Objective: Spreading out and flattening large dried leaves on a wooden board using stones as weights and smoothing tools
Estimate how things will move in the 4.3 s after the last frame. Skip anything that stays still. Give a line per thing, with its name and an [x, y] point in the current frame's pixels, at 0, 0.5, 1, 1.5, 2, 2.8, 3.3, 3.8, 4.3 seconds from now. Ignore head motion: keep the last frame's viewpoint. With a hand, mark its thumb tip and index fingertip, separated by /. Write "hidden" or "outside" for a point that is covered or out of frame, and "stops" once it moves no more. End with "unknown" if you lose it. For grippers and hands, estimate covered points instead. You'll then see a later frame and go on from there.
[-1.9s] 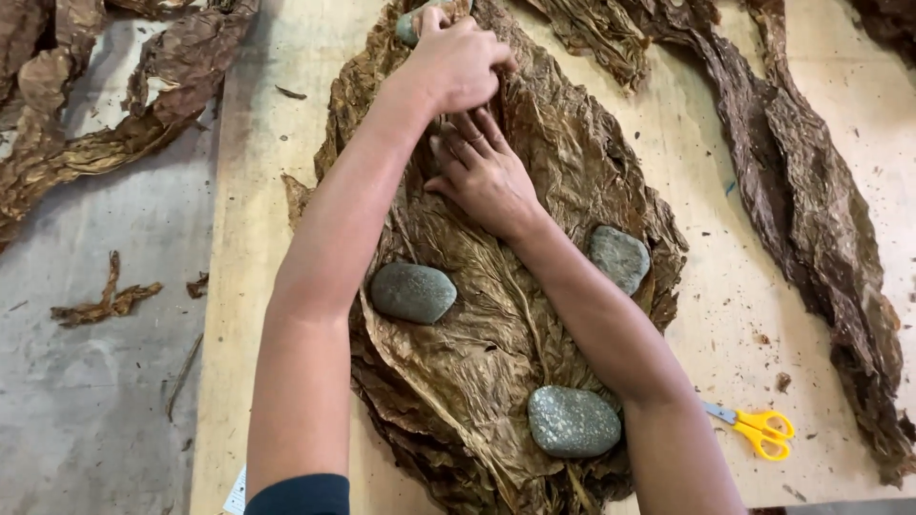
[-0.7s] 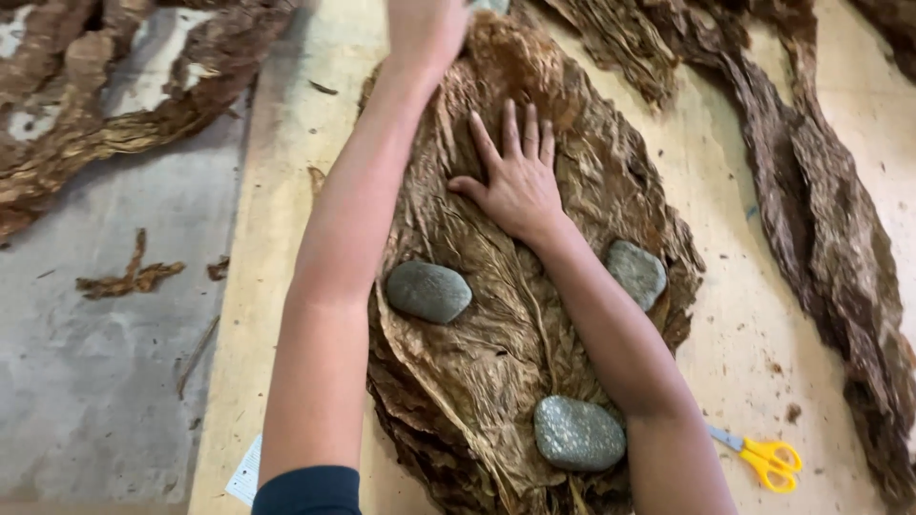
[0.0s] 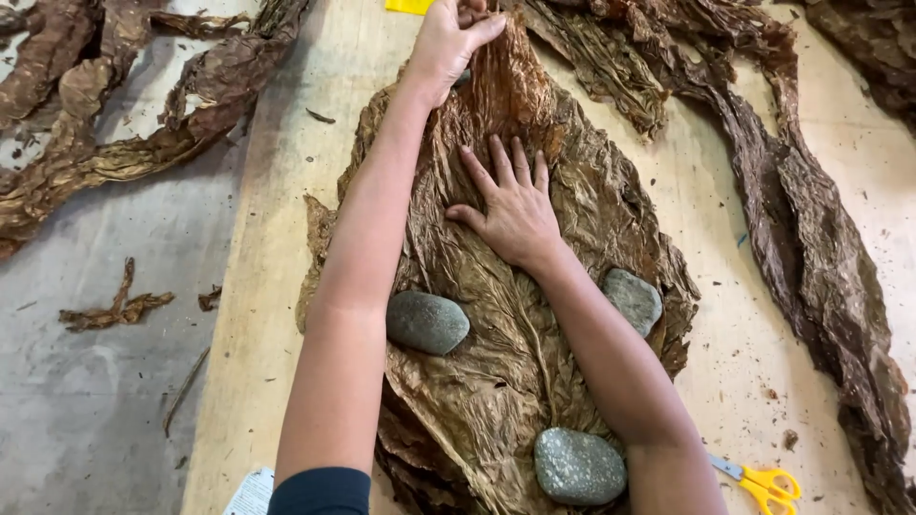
elongated smooth gray stone: [461, 74] [461, 74] [461, 74] [452, 69] [447, 66] [462, 23] [494, 114] [489, 56] [477, 59]
broad tan dried leaf: [515, 303] [513, 304] [512, 303] [511, 302] [508, 303] [508, 303] [508, 303] [508, 303] [518, 282]
left hand: [501, 24]/[489, 7] [507, 67]/[512, 38] [500, 69]/[508, 47] [491, 42]/outside [444, 33]/[470, 14] [471, 44]/[461, 0] [467, 123]/[494, 92] [467, 71]/[483, 53] [492, 186]/[506, 132]
right hand: [447, 211]/[466, 147] [446, 210]/[466, 147] [447, 209]/[467, 146] [446, 212]/[465, 150] [444, 210]/[465, 148] [444, 208]/[474, 143] [438, 208]/[467, 144] [440, 204]/[466, 145] [558, 148]/[571, 150]

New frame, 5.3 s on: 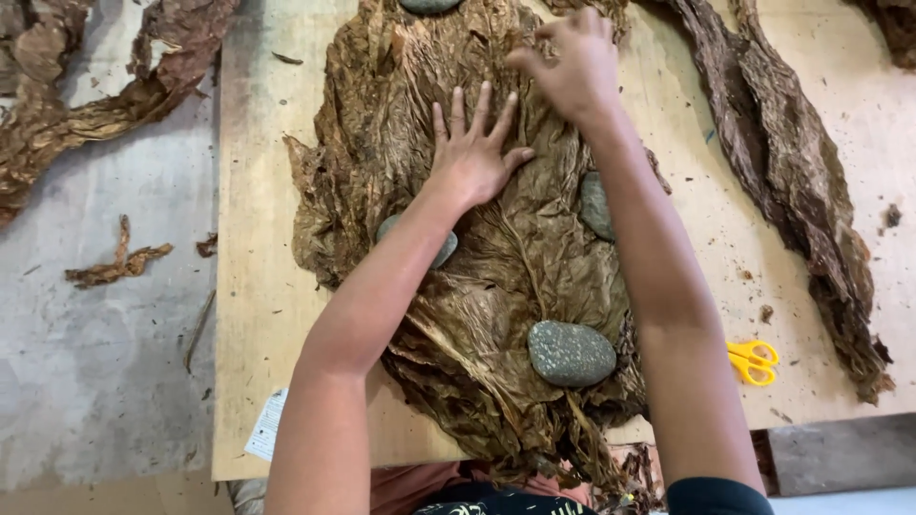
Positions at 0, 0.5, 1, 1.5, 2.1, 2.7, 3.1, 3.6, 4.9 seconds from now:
broad tan dried leaf: [508, 215] [510, 218] [508, 219] [492, 218] [474, 220] [481, 209] [486, 204] [492, 204] [462, 177]
left hand: [534, 145]/[512, 91] [537, 143]/[514, 89] [545, 162]/[517, 96] [514, 157]/[500, 89] [391, 96]/[379, 93] [386, 76]/[375, 38] [416, 96]/[397, 62] [423, 97]/[401, 63] [434, 99]/[414, 68]
right hand: [508, 57]/[541, 33] [540, 53]/[549, 63] [563, 61]/[565, 66] [507, 96]/[505, 83] [392, 207]/[395, 145] [396, 203]/[391, 157] [476, 103]/[469, 83] [476, 71]/[503, 31] [595, 178]/[595, 149]

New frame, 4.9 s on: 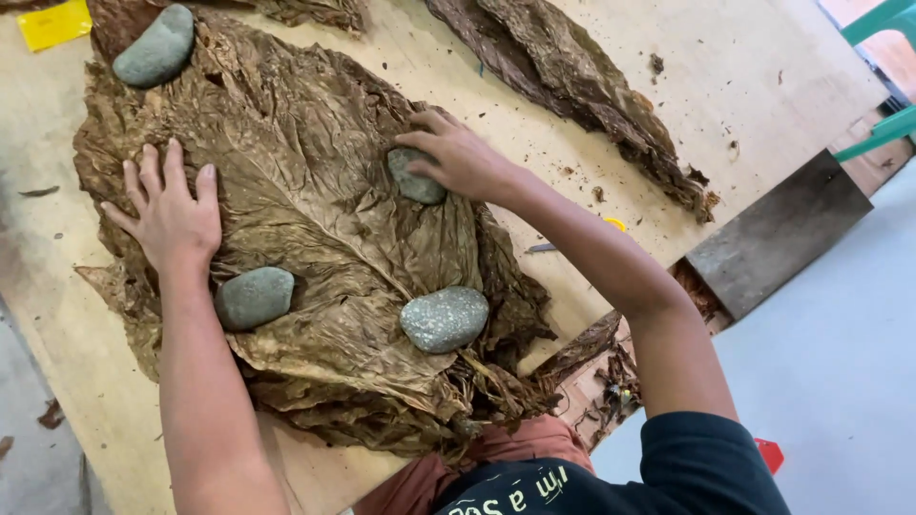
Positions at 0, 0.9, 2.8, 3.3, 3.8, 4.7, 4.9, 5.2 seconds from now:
long dark brown dried leaf: [512, 54] [512, 54] [512, 54] [512, 54] [512, 54] [512, 54] [512, 54] [492, 76]
left hand: [206, 165]/[172, 143] [353, 265]/[310, 233] [154, 299]/[94, 283] [118, 283]/[28, 279] [99, 305]/[40, 299] [292, 253]/[256, 241] [299, 258]/[265, 247] [298, 256]/[265, 246]
right hand: [402, 165]/[391, 138] [379, 271]/[358, 234] unknown

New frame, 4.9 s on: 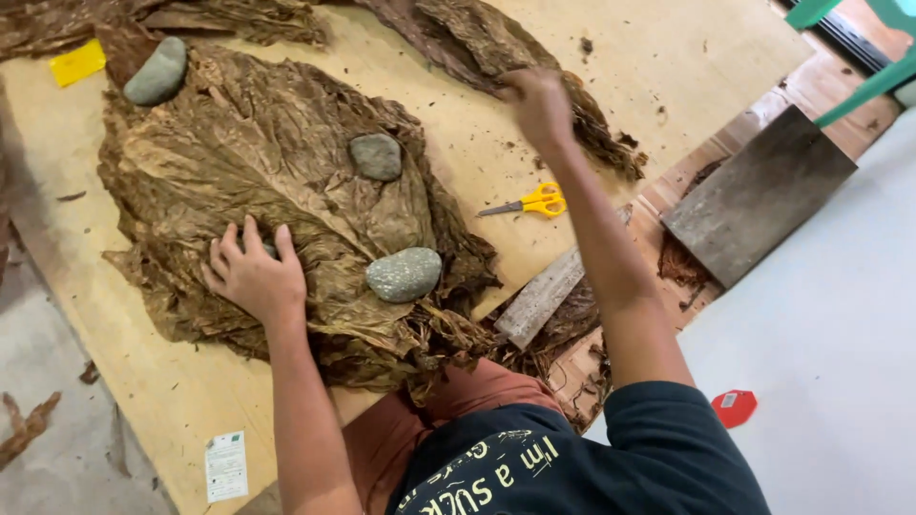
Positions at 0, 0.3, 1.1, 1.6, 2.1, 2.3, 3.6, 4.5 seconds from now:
long dark brown dried leaf: [461, 43] [459, 49] [373, 136] [332, 190] [345, 182] [358, 179] [344, 181] [331, 197]
left hand: [283, 226]/[251, 218] [282, 224]/[251, 217] [338, 209]/[339, 194] [346, 218]/[329, 211] [358, 217]/[348, 207] [360, 215]/[357, 212] stops
right hand: [497, 97]/[499, 78] [529, 103]/[541, 82] [449, 168]/[437, 163] [388, 218]/[393, 180] [404, 189]/[400, 159] [420, 187]/[418, 164] [401, 207]/[397, 205] [396, 226]/[392, 215]

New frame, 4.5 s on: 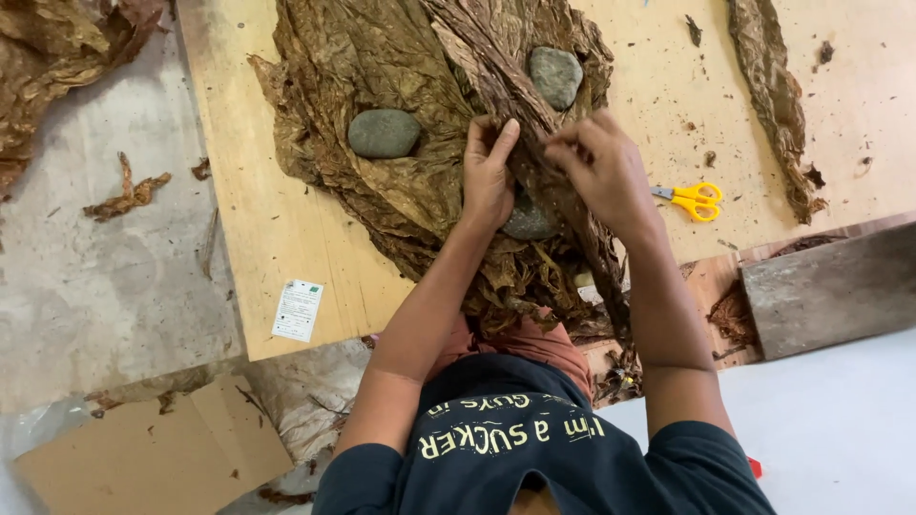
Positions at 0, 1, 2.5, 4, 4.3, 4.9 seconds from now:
long dark brown dried leaf: [508, 93] [556, 82] [546, 79] [449, 119] [451, 129] [444, 112]
left hand: [510, 123]/[506, 122] [513, 123]/[514, 119] [357, 3]/[346, 1] [357, 156]/[360, 129] [402, 154]/[363, 101] [371, 177]/[344, 125]
right hand: [551, 152]/[552, 139] [641, 92]/[652, 81] [711, 88]/[691, 92] [547, 128]/[561, 91] [508, 147]/[515, 97] [530, 141]/[527, 115]

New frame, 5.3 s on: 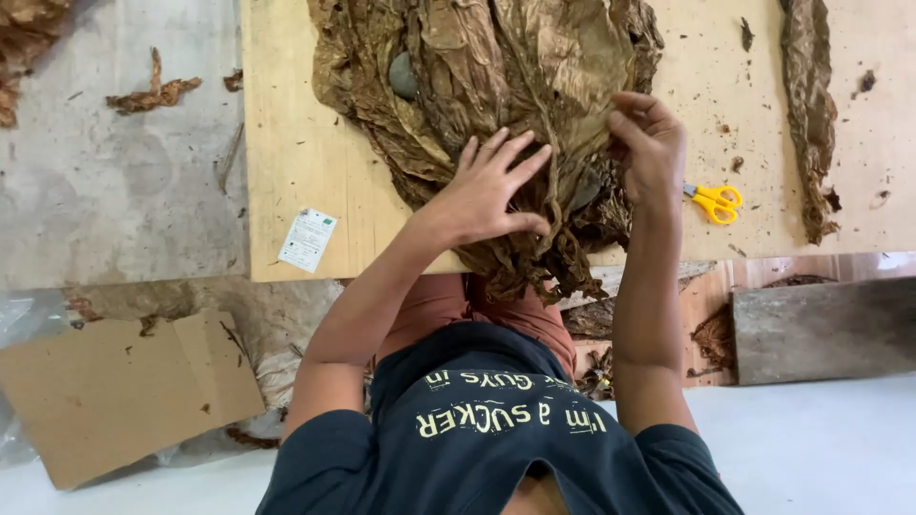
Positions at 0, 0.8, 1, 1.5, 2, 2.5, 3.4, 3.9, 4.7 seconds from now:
speckled gray oval stone: [584, 190] [584, 190] [572, 167] [559, 175] [652, 150] [651, 110] [587, 155] [551, 174] [557, 181]
long dark brown dried leaf: [527, 72] [534, 76] [531, 72] [513, 56] [519, 53] [521, 90] [515, 85] [524, 51] [526, 20]
left hand: [552, 230]/[552, 148] [531, 193]/[570, 137] [558, 145]/[552, 103] [534, 96]/[520, 117] [534, 74]/[557, 74] [551, 205]/[576, 181] [546, 242]/[567, 203] [521, 270]/[552, 231] [565, 17]/outside
right hand: [613, 114]/[616, 97] [639, 113]/[660, 83] [581, 185]/[592, 155] [552, 214]/[564, 149] [672, 187]/[642, 113] [658, 152]/[638, 89] [568, 190]/[583, 127] [553, 209]/[551, 140] [628, 1]/outside

